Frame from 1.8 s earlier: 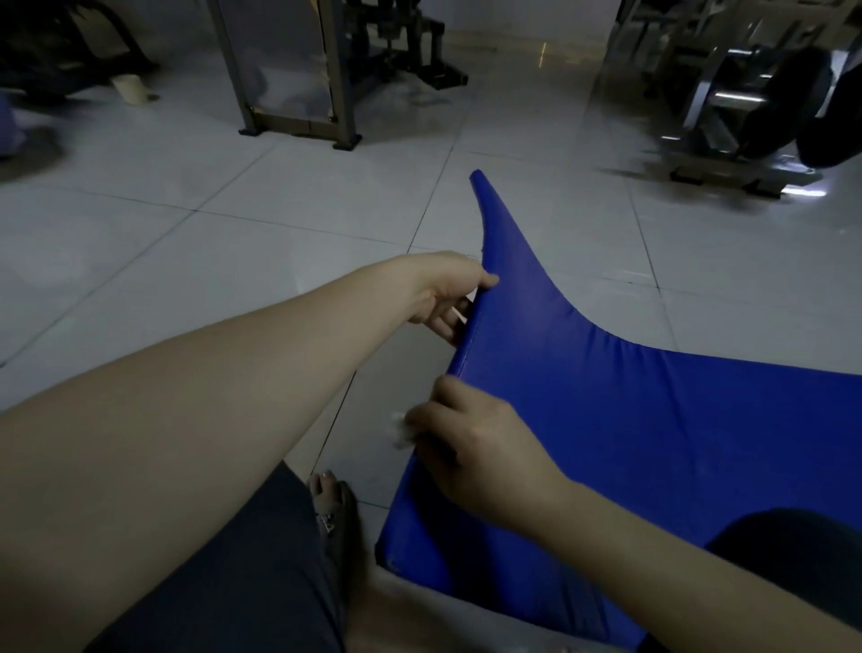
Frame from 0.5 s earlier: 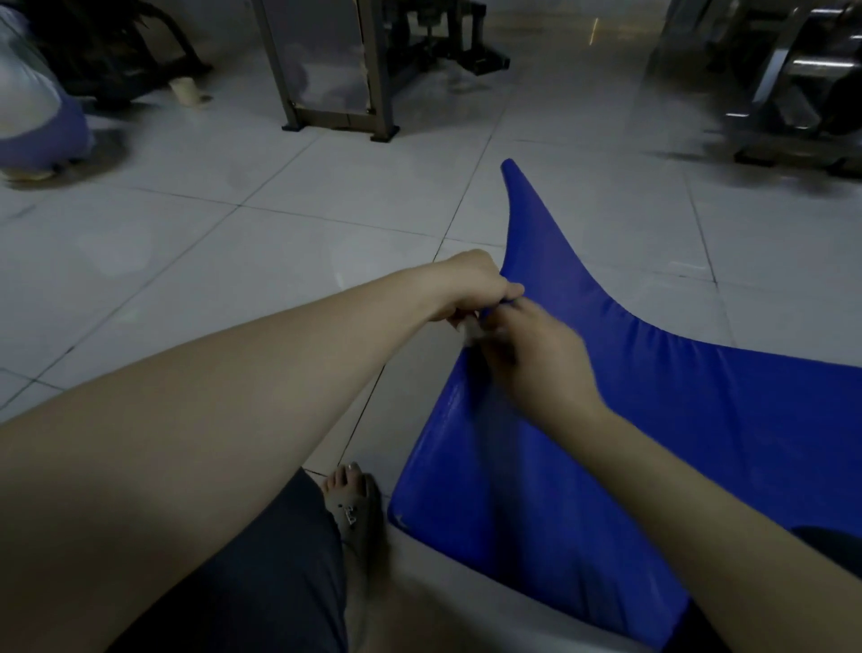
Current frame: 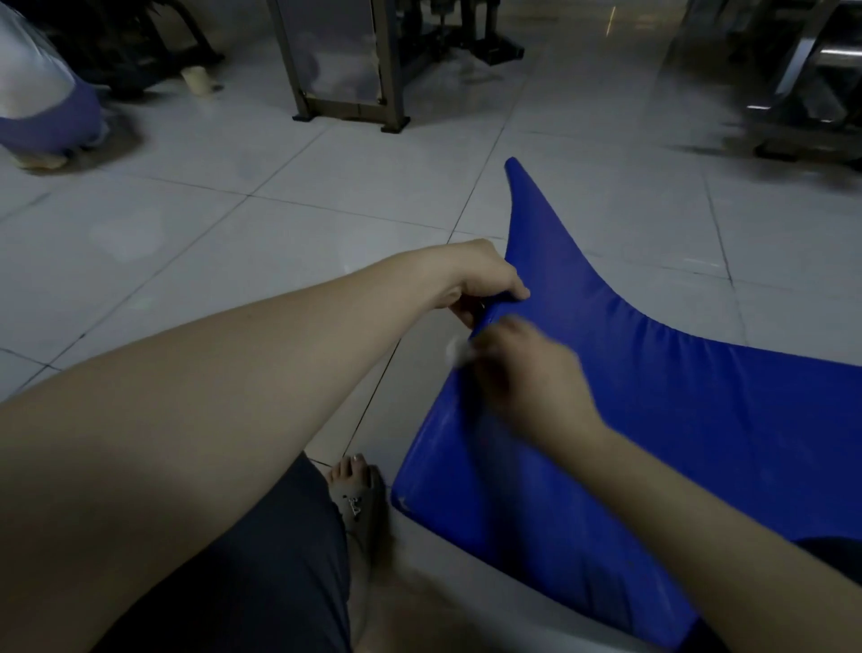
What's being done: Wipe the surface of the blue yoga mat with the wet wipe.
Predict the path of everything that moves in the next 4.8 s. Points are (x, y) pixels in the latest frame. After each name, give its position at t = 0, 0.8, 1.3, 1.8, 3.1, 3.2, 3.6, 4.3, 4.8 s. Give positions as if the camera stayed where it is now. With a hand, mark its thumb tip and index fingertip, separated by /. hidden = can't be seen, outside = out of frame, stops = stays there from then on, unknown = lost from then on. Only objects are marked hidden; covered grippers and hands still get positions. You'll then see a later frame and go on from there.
blue yoga mat: (700, 438) (657, 396) (598, 387) (557, 396) stops
white wet wipe: (459, 353) (428, 376) (404, 377) (413, 389) (326, 428) (326, 426) (362, 438) (428, 459) (330, 434)
left hand: (519, 288)/(507, 294) (489, 217)/(477, 222) (373, 285)/(372, 291) (419, 382)/(418, 391) (323, 422)/(322, 424) (323, 423)/(323, 426) (451, 472)/(450, 470) (424, 452)/(422, 456) (328, 432)/(327, 434)
right hand: (473, 351)/(471, 350) (433, 380)/(441, 380) (414, 374)/(422, 383) (422, 387)/(409, 394) (485, 483)/(501, 408) stops

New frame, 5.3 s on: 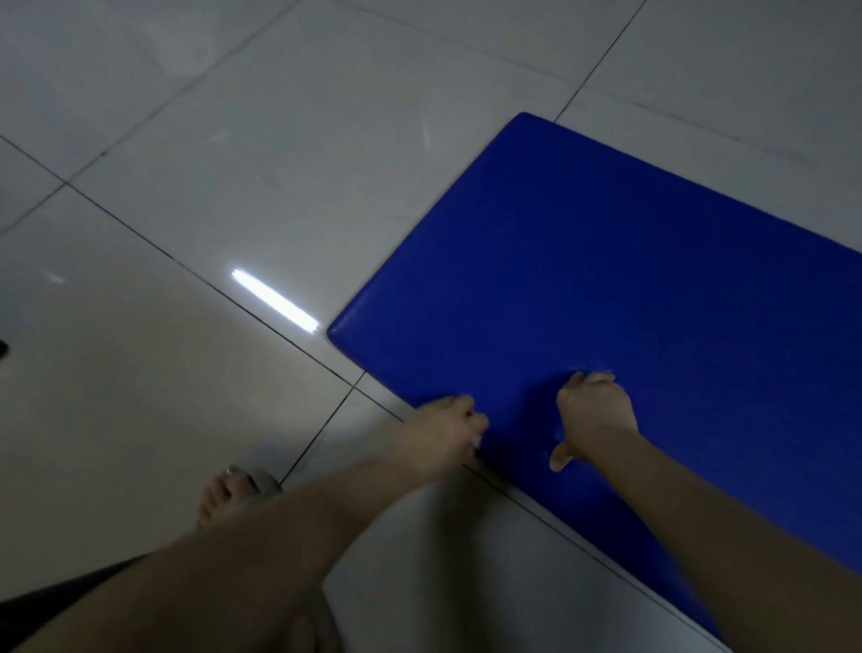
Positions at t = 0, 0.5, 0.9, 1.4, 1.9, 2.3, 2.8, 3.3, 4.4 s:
blue yoga mat: (667, 370) (667, 370) (667, 370) (667, 370) (722, 403) (627, 334) (573, 329) stops
white wet wipe: (478, 434) (465, 412) (458, 421) (519, 469) (524, 445) (370, 349) (346, 363) (419, 411) (364, 367)
left hand: (473, 436)/(475, 428) (465, 407)/(462, 410) (453, 414)/(454, 413) (523, 462)/(522, 468) (534, 442)/(510, 444) (381, 345)/(368, 348) (351, 362)/(340, 367) (417, 407)/(408, 409) (357, 362)/(353, 351)
right hand: (544, 473)/(591, 379) (542, 474)/(589, 380) (541, 476)/(591, 375) (546, 463)/(583, 387) (620, 562)/(682, 477) (472, 470)/(496, 392) (489, 474)/(549, 412) (489, 473)/(551, 411) (492, 478)/(552, 429)

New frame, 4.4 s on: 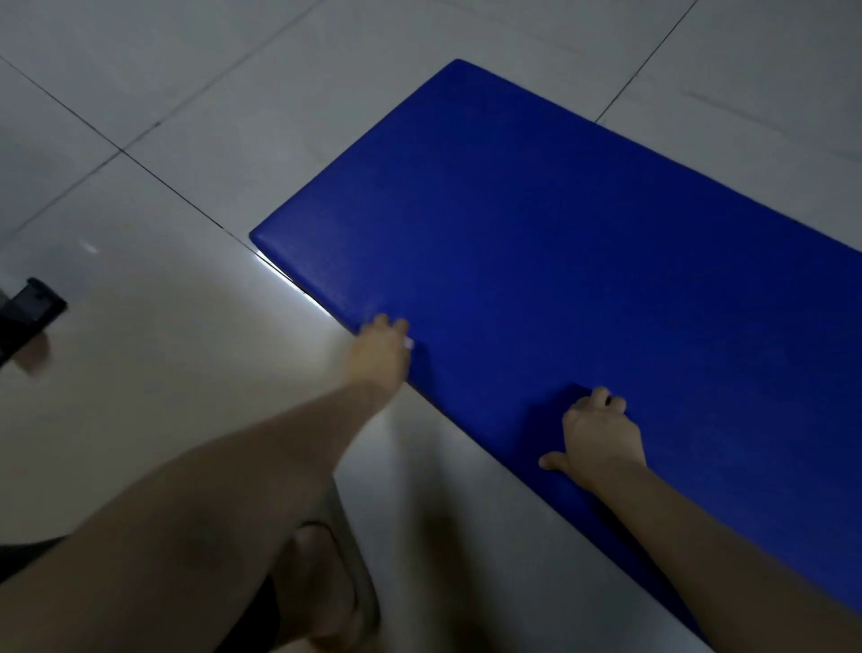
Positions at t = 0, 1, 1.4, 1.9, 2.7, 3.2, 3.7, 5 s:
blue yoga mat: (613, 316) (613, 316) (613, 316) (613, 316) (613, 316) (613, 316) (649, 316) (547, 287)
white wet wipe: (407, 343) (413, 353) (509, 423) (499, 421) (485, 414) (520, 450) (522, 396) (439, 401)
left hand: (401, 337)/(396, 327) (413, 351)/(406, 351) (509, 440)/(507, 429) (497, 415)/(491, 416) (480, 416)/(476, 413) (520, 438)/(494, 447) (534, 383)/(525, 385) (439, 402)/(439, 402)
right hand: (532, 457)/(594, 414) (533, 456)/(597, 407) (533, 454)/(597, 406) (534, 458)/(594, 413) (535, 458)/(597, 409) (542, 468)/(588, 406) (617, 500)/(640, 429) (529, 432)/(588, 392)

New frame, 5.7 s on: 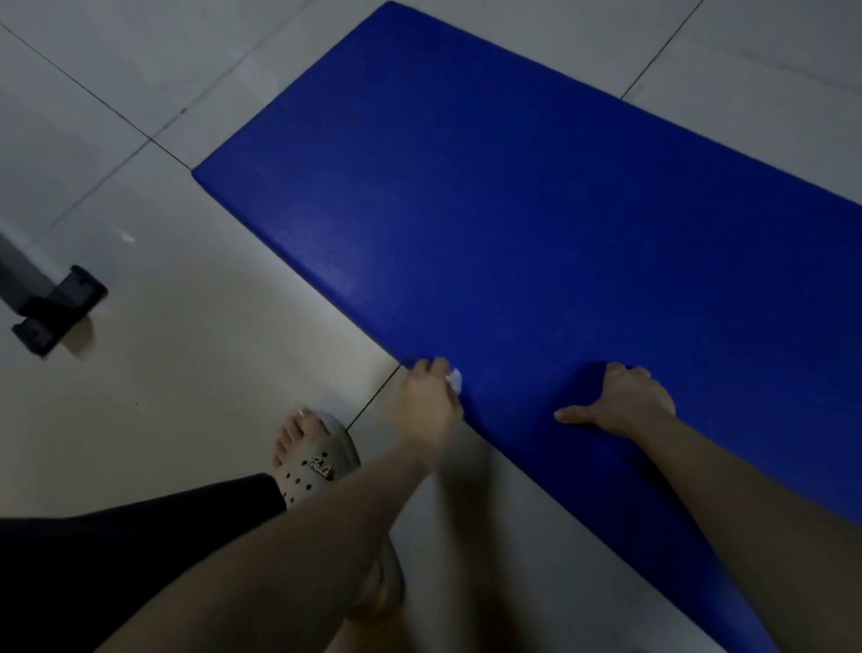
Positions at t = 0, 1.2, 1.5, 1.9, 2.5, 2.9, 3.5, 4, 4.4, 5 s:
blue yoga mat: (572, 263) (572, 263) (572, 263) (572, 263) (572, 263) (572, 263) (572, 263) (628, 324) (634, 299) (583, 260)
white wet wipe: (454, 381) (445, 364) (442, 359) (462, 381) (492, 415) (504, 426) (523, 442) (538, 455) (513, 388) (422, 332)
left hand: (457, 369)/(453, 381) (485, 400)/(483, 393) (440, 354)/(435, 358) (536, 454)/(537, 443) (493, 413)/(488, 415) (513, 428)/(510, 421) (569, 484)/(564, 478) (545, 441)/(524, 457) (522, 370)/(514, 381) (432, 316)/(404, 327)
right hand: (553, 416)/(616, 378) (552, 416)/(615, 380) (553, 417)/(615, 379) (554, 416)/(618, 378) (554, 416)/(616, 381) (554, 416)/(615, 378) (604, 477)/(642, 445) (645, 588)/(707, 480) (618, 514)/(656, 415) (580, 448)/(618, 394)

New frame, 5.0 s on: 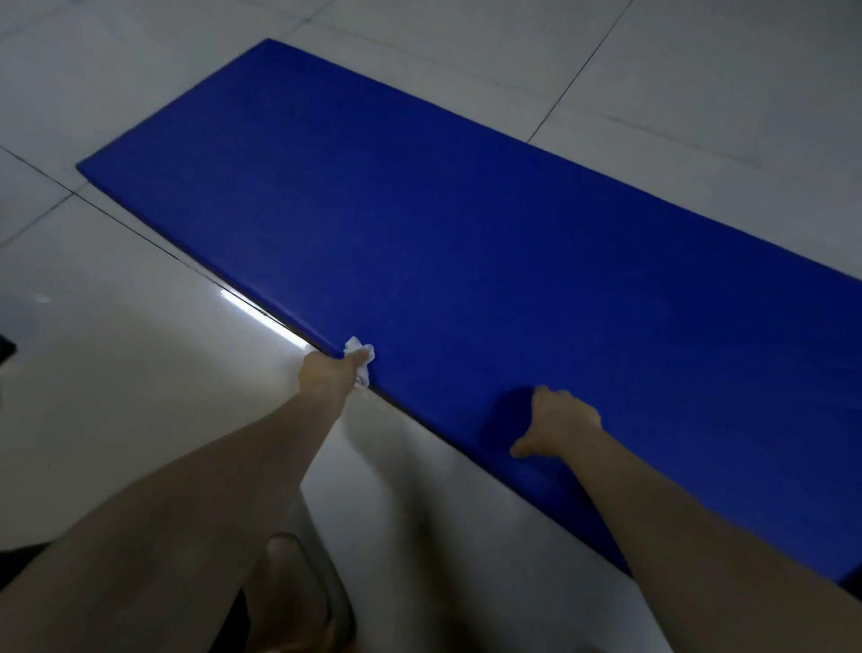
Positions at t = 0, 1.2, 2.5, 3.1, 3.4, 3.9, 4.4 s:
blue yoga mat: (498, 283) (479, 271) stops
white wet wipe: (360, 358) (435, 418) (359, 340) (432, 389) (377, 349) (410, 371) (445, 395)
left hand: (368, 341)/(343, 356) (432, 410)/(432, 408) (351, 338)/(347, 335) (422, 388)/(429, 378) (376, 351)/(371, 350) (425, 403)/(432, 391) (445, 396)/(441, 388)

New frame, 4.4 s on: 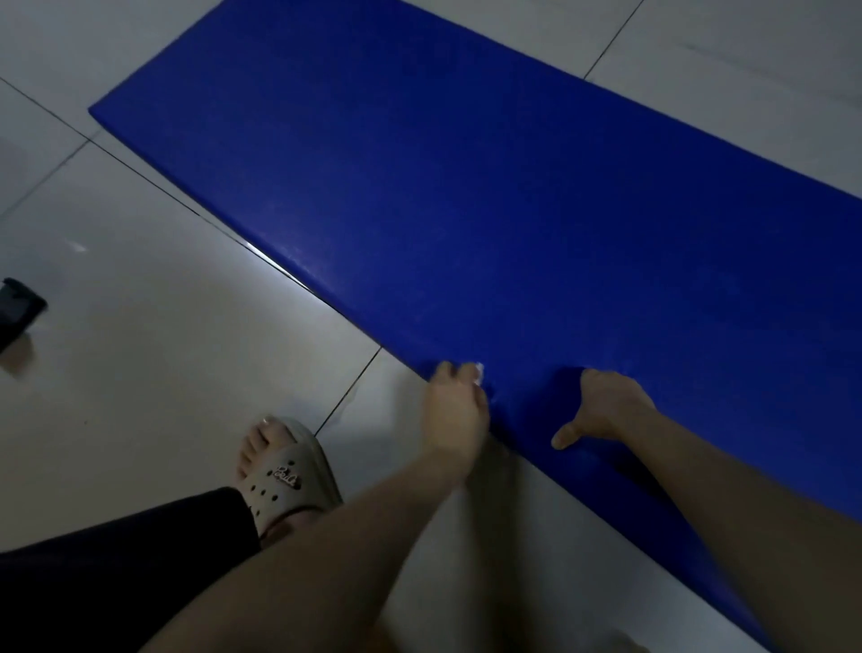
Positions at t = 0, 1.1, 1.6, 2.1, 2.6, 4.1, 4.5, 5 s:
blue yoga mat: (523, 236) (523, 236) (546, 271) (549, 247) (496, 228) (489, 220) stops
white wet wipe: (478, 373) (530, 422) (481, 415) (457, 340) (367, 315) (409, 328) (493, 380) (424, 338)
left hand: (479, 375)/(474, 365) (528, 421)/(525, 418) (475, 397)/(475, 402) (439, 313)/(429, 322) (365, 306)/(349, 308) (412, 339)/(412, 334) (488, 405)/(498, 377) (428, 343)/(426, 342)
right hand: (550, 446)/(586, 396) (551, 443)/(587, 389) (580, 506)/(624, 435) (547, 452)/(600, 394) (520, 456)/(548, 354) (521, 439)/(551, 337) stops

